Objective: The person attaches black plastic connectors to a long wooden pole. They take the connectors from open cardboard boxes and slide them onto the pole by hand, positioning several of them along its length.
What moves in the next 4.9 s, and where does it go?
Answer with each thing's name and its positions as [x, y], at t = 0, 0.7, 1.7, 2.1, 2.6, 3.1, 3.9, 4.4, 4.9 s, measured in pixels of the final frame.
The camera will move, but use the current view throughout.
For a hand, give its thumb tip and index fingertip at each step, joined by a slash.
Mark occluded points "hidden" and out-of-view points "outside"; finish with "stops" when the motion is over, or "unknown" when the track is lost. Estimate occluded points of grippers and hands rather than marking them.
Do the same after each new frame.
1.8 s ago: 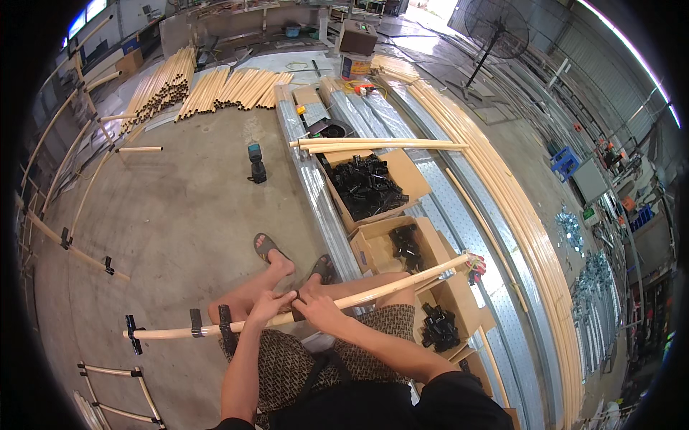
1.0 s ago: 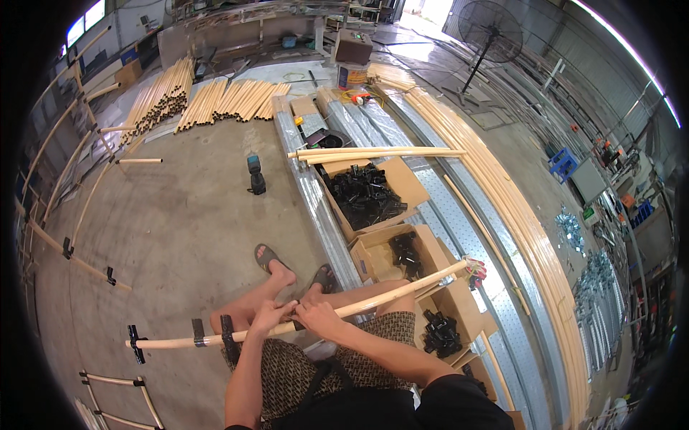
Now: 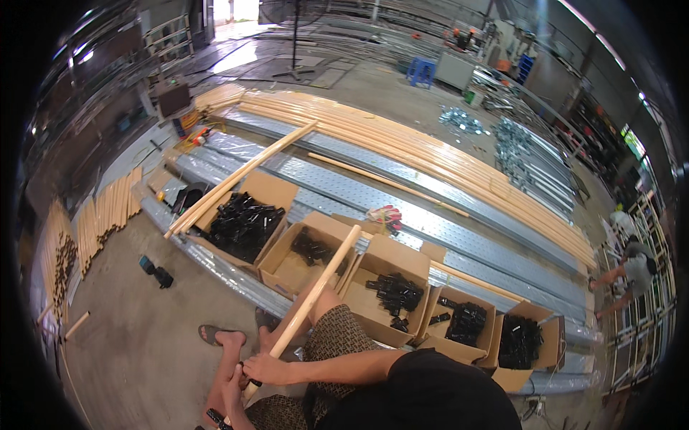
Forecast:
long wooden pole: [276, 350] [273, 351] [264, 355] [261, 350] [263, 360] [271, 368] [278, 369] [274, 369] [271, 372]
short black connector: [251, 381] [244, 382] [237, 386] [233, 382] [233, 387] [249, 387] [249, 391] [247, 384] [245, 383]
long black connector: hidden hidden hidden hidden hidden [445, 327] [410, 271] [298, 315] [257, 366]
left hand: [237, 365]/[244, 371] [232, 369]/[240, 371] [226, 365]/[237, 373] [221, 368]/[230, 380] [236, 385]/[227, 380] [234, 376]/[243, 394] [234, 381]/[244, 395] [252, 375]/[241, 373] [263, 373]/[259, 357]
right hand: [253, 375]/[249, 368] [248, 381]/[241, 375] [243, 379]/[241, 373] [349, 314]/[349, 307] [439, 323]/[441, 323] [436, 328]/[438, 318] [413, 273]/[407, 274] [304, 317]/[303, 316] [270, 374]/[266, 368]

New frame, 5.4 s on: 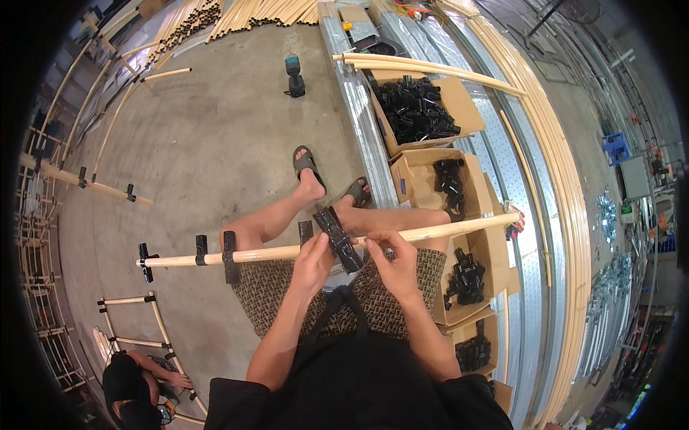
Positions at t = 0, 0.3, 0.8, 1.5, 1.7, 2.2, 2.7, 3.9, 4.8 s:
long black connector: [338, 239] [340, 238] [346, 236] [352, 237] [350, 237] [351, 236] [352, 236] [344, 226] [349, 226]
left hand: [325, 233]/[342, 223] [327, 232]/[345, 222] [337, 231]/[348, 220] [355, 235]/[353, 218] [350, 233]/[356, 226] [350, 234]/[356, 228] [351, 234]/[356, 228] [349, 238]/[353, 230] [355, 239]/[358, 228]
right hand: [371, 242]/[373, 235] [362, 248]/[365, 243] [355, 246]/[361, 242] [368, 244]/[373, 244] [366, 245]/[371, 241] [364, 246]/[367, 238] [366, 245]/[371, 242] [350, 229]/[355, 224] [357, 231]/[361, 225]

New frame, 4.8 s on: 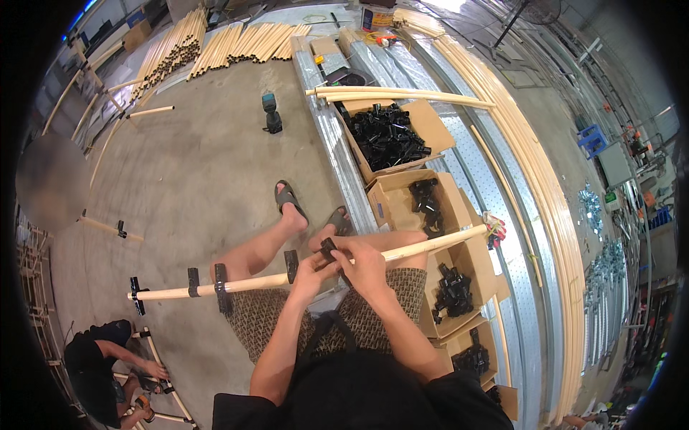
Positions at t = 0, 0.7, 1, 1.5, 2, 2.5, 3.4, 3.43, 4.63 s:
long wooden pole: [323, 270] [323, 270] [323, 270] [334, 267] [336, 266] [334, 265] [334, 265] [334, 266] [334, 272]
long black connector: [331, 252] [340, 255] [340, 247] [501, 237] [482, 232] [483, 225] [427, 240] [429, 239] [338, 272]
left hand: [337, 264]/[340, 253] [343, 249]/[334, 234] [340, 243]/[340, 236] [341, 266]/[329, 270] [342, 265]/[327, 270] [341, 265]/[326, 269] [332, 254]/[322, 263] [331, 253]/[321, 263] [330, 258]/[317, 273]
right hand: [337, 255]/[341, 249] [343, 266]/[355, 248] [342, 257]/[345, 250] [502, 234]/[496, 235] [486, 227]/[480, 226] [473, 230]/[480, 226] [412, 258]/[426, 238] [413, 257]/[427, 237] [470, 283]/[467, 284]

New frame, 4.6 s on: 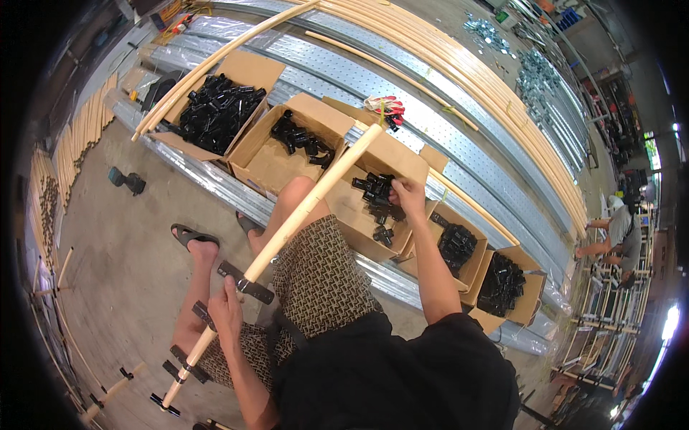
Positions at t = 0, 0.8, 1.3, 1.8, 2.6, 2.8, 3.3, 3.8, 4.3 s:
long wooden pole: [247, 282] [243, 291] [241, 294] [239, 296] [243, 296] [240, 296] [220, 287] [225, 294] [225, 294]
long black connector: [245, 283] [248, 280] [230, 270] [227, 277] stops
short black connector: hidden hidden hidden hidden [356, 193] [351, 199] [355, 190] [279, 194] [267, 198]
left hand: [229, 277]/[235, 294] [239, 260]/[230, 253] [258, 251]/[244, 245] [297, 225]/[282, 214] [286, 226]/[283, 221] [282, 223]/[279, 219] [252, 208]/[250, 204] [280, 215]/[269, 188] [274, 217]/[261, 195]
right hand: [391, 187]/[389, 190] [385, 236]/[393, 236] [391, 234]/[399, 232] [389, 198]/[393, 200] [358, 204]/[361, 196] [348, 203]/[354, 192] [350, 194]/[353, 191] [288, 215]/[289, 185] [281, 215]/[277, 194]

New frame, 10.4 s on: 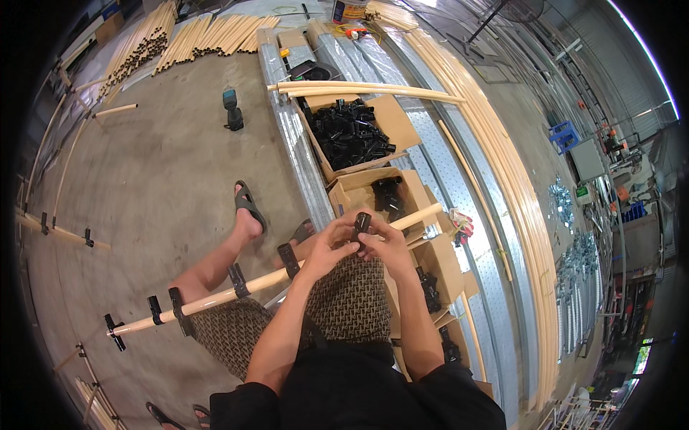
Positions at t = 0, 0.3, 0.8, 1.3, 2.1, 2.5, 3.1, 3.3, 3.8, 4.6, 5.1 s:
short black connector: [361, 227] [362, 228] [360, 233] [369, 226] [376, 236] [384, 245] [435, 222] [452, 218] [398, 226] [389, 225] [387, 226]
left hand: [358, 246]/[355, 222] [359, 245]/[357, 219] [361, 247]/[359, 219] [367, 245]/[363, 214] [367, 242]/[379, 231] [382, 252]/[386, 231] [362, 253]/[360, 234] [364, 249]/[361, 236] [380, 235]/[381, 234] [375, 230]/[376, 230] [377, 231]/[374, 232]
right hand: [364, 234]/[363, 224] [364, 238]/[364, 224] [362, 245]/[364, 235] [372, 242]/[372, 229] [386, 231]/[382, 225] [385, 241]/[383, 244] [429, 227]/[430, 223] [450, 219]/[446, 216] [390, 233]/[397, 219] [381, 233]/[390, 220] [383, 233]/[395, 221]

